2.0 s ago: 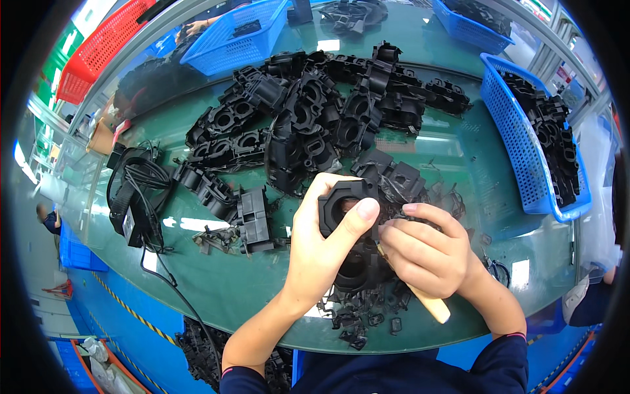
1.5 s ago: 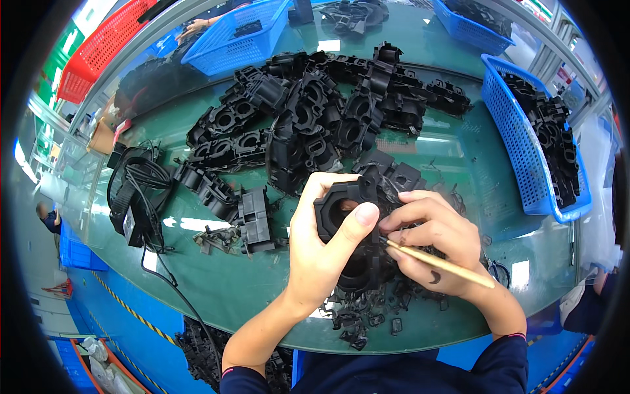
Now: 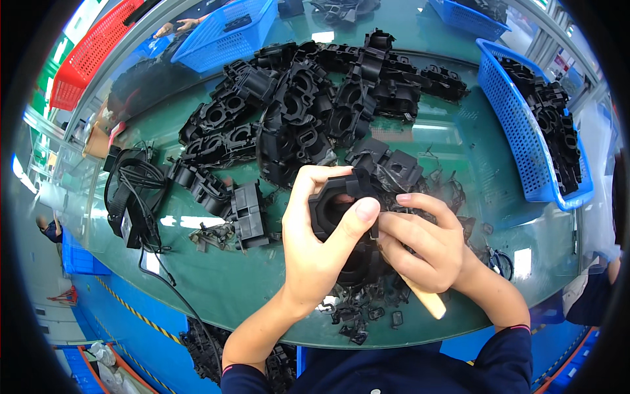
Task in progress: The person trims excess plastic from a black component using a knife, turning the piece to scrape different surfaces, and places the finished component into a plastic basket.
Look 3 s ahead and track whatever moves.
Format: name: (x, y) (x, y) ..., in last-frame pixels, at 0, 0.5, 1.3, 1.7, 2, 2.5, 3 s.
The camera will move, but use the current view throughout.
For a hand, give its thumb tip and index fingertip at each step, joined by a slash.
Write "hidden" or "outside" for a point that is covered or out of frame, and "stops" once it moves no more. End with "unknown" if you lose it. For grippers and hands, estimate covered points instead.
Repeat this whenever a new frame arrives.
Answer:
wooden-handled trimming knife: (417, 288) (435, 248) (434, 258) (458, 227) (482, 202) (461, 249) (464, 291)
black molded plastic component: (346, 223) (341, 222) (345, 223) (344, 222) (358, 212) (357, 217) (365, 231)
left hand: (375, 203)/(350, 175) (361, 194)/(345, 178) (371, 209)/(344, 170) (332, 171)/(361, 177) (325, 180)/(369, 172) (273, 169)/(380, 169) (311, 235)/(393, 180)
right hand: (381, 243)/(390, 245) (390, 226)/(398, 226) (385, 240)/(396, 235) (410, 218)/(421, 211) (436, 187)/(449, 187) (404, 238)/(419, 230) (406, 274)/(418, 268)

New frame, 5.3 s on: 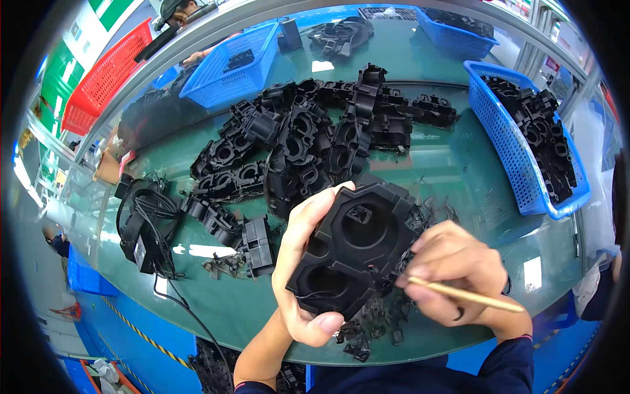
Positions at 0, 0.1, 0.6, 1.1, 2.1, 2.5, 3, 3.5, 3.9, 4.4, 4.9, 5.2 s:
wooden-handled trimming knife: (461, 294) (449, 299) (450, 303) (464, 268) (468, 257) (471, 262) (470, 245) (433, 315) (434, 310) (402, 328) (437, 295) (430, 302)
black molded plastic component: (354, 248) (355, 250) (369, 259) (367, 260) (364, 267) (358, 252) (343, 227) (340, 228) (343, 229) (334, 224) stops
left hand: (343, 317)/(329, 198) (343, 319)/(326, 199) (359, 331)/(337, 208) (355, 328)/(338, 206) (336, 350)/(338, 205) (317, 314)/(311, 186) (266, 281)/(334, 177) (359, 308)/(320, 176) (391, 307)/(311, 176) (394, 278)/(295, 180) (373, 265)/(310, 182) (379, 273)/(301, 181)
right hand: (407, 286)/(425, 276) (390, 288)/(408, 279) (391, 281)/(409, 279) (394, 275)/(408, 269) (410, 290)/(424, 281) (413, 293)/(426, 282) (418, 261)/(429, 255) (383, 301)/(392, 292) (389, 299)/(396, 288) (381, 281)/(392, 281) (388, 275)/(398, 272) (383, 283)/(390, 274)

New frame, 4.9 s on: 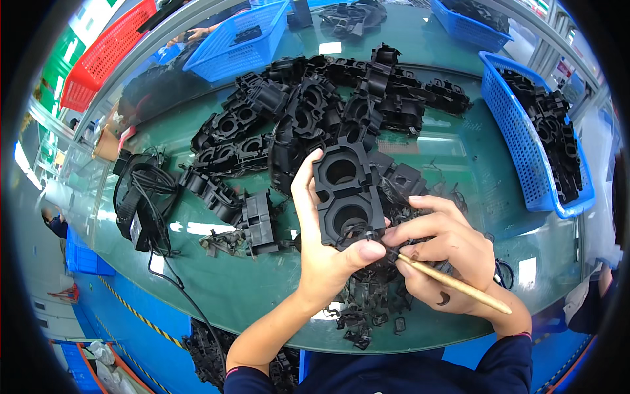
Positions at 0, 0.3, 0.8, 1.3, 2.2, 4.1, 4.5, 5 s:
wooden-handled trimming knife: (451, 283) (442, 290) (440, 294) (428, 299) (464, 262) (471, 266) (453, 275) (459, 269)
black molded plastic component: (348, 197) (345, 196) (346, 199) (343, 198) (375, 207) (368, 198) (367, 202) (371, 203)
left hand: (388, 246)/(320, 157) (394, 256)/(311, 155) (405, 263)/(306, 155) (393, 247)/(312, 161) (377, 211)/(346, 159) (360, 214)/(350, 162) (370, 225)/(347, 164) (375, 234)/(347, 166)
right hand: (400, 259)/(412, 257) (393, 267)/(403, 258) (396, 273)/(405, 258) (394, 253)/(401, 253) (407, 256)/(419, 248) (412, 261)/(435, 232) (398, 263)/(415, 253) (400, 267)/(419, 254)

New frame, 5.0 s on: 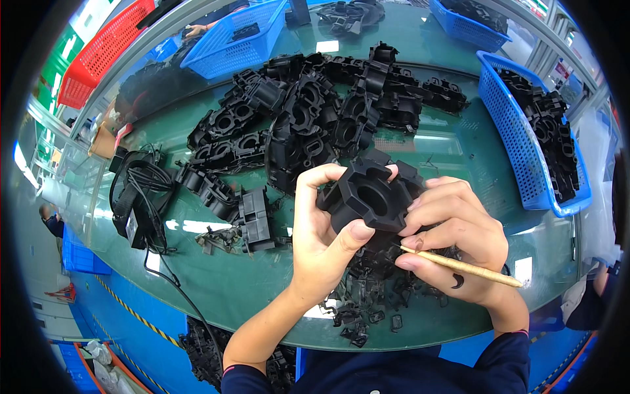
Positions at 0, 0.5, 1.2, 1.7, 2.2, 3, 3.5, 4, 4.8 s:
wooden-handled trimming knife: (457, 265) (417, 287) (501, 202) (467, 208) (475, 228) (478, 264) (477, 259) (463, 270) (464, 281)
black molded plastic component: (368, 199) (362, 198) (375, 191) (388, 193) (379, 193) (363, 213) (361, 213) (361, 204) (365, 209)
left hand: (372, 229)/(344, 162) (377, 218)/(342, 178) (338, 179)/(360, 178) (337, 176)/(386, 184) (381, 217)/(353, 166) (365, 240)/(350, 140) (366, 246)/(349, 141) (368, 236)/(350, 164) (371, 253)/(360, 167)
right hand: (398, 263)/(417, 250) (383, 250)/(397, 245) (467, 171)/(455, 162) (424, 184)/(421, 154) (447, 179)/(425, 165) (422, 256)/(437, 249) (420, 259)/(437, 249) (408, 251)/(429, 245) (416, 241)/(433, 239)

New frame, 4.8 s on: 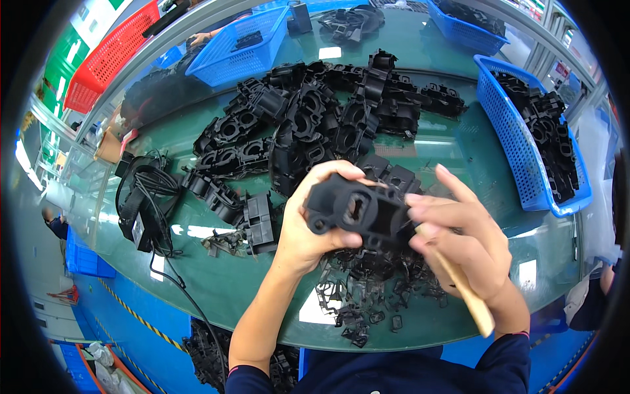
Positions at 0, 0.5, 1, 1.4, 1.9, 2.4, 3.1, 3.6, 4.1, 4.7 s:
wooden-handled trimming knife: (457, 280) (482, 255) (463, 268) (467, 258) (458, 282) (496, 197) (539, 128) (522, 168) (445, 209) (456, 223)
black molded plastic component: (360, 212) (365, 223) (368, 228) (371, 228) (373, 228) (380, 227) (514, 89) hidden hidden hidden
black molded plastic component: (390, 176) (390, 176) (390, 176) (390, 176) (390, 176) (390, 176) (390, 176) (390, 176) (389, 187) (394, 243)
left hand: (367, 254)/(355, 172) (381, 263)/(377, 185) (387, 267)/(386, 194) unknown
right hand: (409, 241)/(424, 239) (437, 246)/(454, 237) (406, 271)/(422, 260) (408, 268)/(425, 257) (416, 236)/(431, 239) (461, 180)/(467, 180) (527, 104)/(531, 101) (490, 131)/(487, 135) (404, 226)/(399, 170) (422, 254)/(399, 190)

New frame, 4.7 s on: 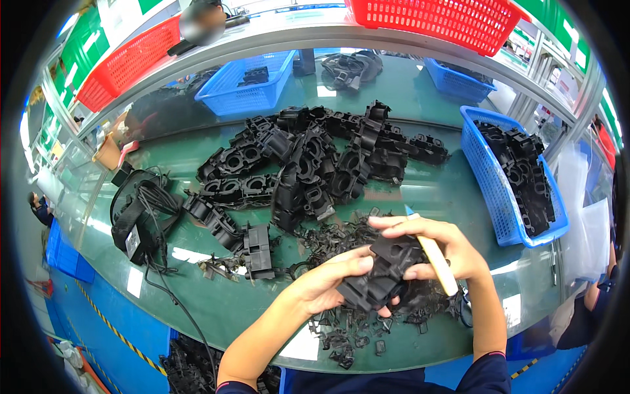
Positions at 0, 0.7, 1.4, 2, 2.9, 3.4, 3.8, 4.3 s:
wooden-handled trimming knife: (433, 254) (425, 277) (422, 294) (441, 279) (425, 290) (485, 225) (456, 271) (443, 262)
black molded plastic component: (382, 271) (343, 233) (339, 233) (351, 235) (364, 248) (362, 260) (370, 252) (379, 257)
left hand: (362, 252)/(389, 251) (355, 248)/(326, 205) (352, 251)/(323, 205) (355, 246)/(333, 210) (353, 260)/(353, 214) (333, 240)/(364, 224) (384, 280)/(353, 219) (396, 287)/(367, 227)
right hand: (405, 280)/(388, 228) (383, 274)/(390, 255) (379, 289)/(384, 277) (407, 251)/(412, 245) (385, 278)/(395, 270) (459, 202)/(465, 197) (415, 244)/(419, 219) (413, 232)/(413, 233)

